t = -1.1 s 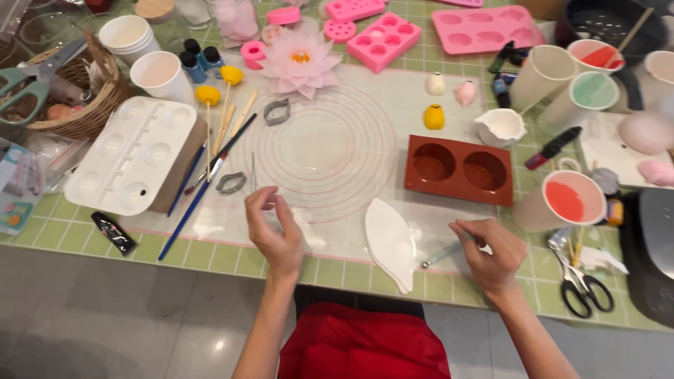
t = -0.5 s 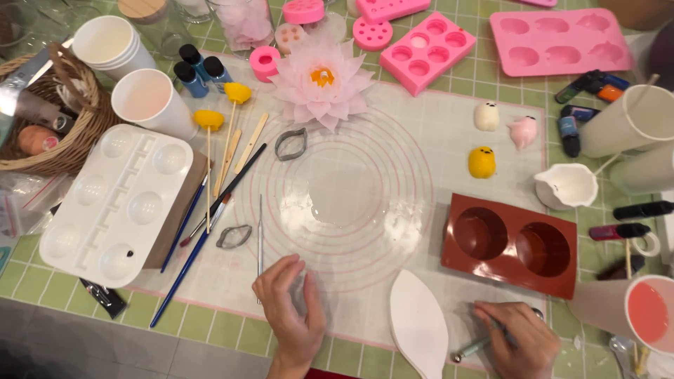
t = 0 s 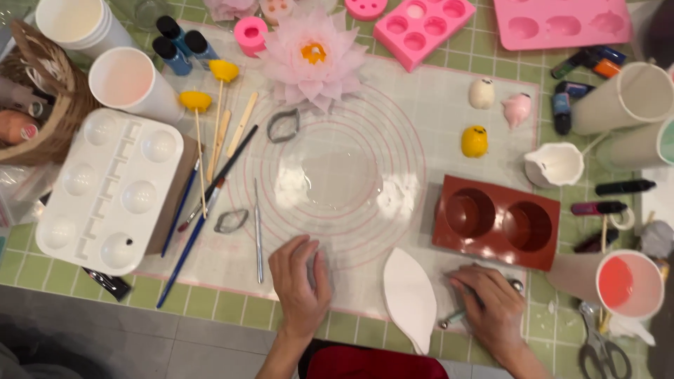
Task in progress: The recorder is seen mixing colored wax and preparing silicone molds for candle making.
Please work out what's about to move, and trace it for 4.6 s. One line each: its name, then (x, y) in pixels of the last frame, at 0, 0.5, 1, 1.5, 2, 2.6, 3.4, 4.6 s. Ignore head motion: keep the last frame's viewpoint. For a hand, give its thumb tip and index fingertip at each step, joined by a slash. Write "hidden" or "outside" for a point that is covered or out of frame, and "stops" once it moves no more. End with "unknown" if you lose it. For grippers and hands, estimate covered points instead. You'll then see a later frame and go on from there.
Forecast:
paper cup of red wax: (611, 282) (611, 282) (611, 282) (611, 282) (611, 282) (619, 285) (617, 294) (612, 305)
left hand: (319, 256)/(314, 243) (322, 274)/(314, 265) (319, 280)/(310, 274) (314, 273)/(306, 269) (313, 281)/(304, 274) stops
right hand: (458, 283)/(460, 276) (471, 309)/(476, 305) (483, 322)/(484, 313) (479, 324)/(486, 316) (587, 333)/outside (587, 306)/outside (587, 311)/outside (586, 317)/outside

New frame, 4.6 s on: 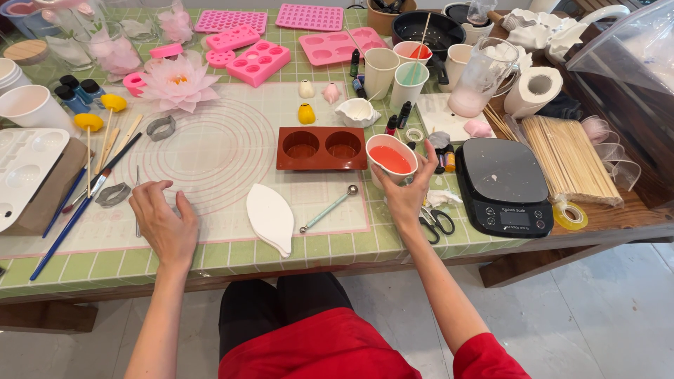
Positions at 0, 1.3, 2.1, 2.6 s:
right hand: (373, 168)/(427, 142) (390, 167)/(441, 142) (411, 161)/(426, 141) (411, 162)/(426, 143)

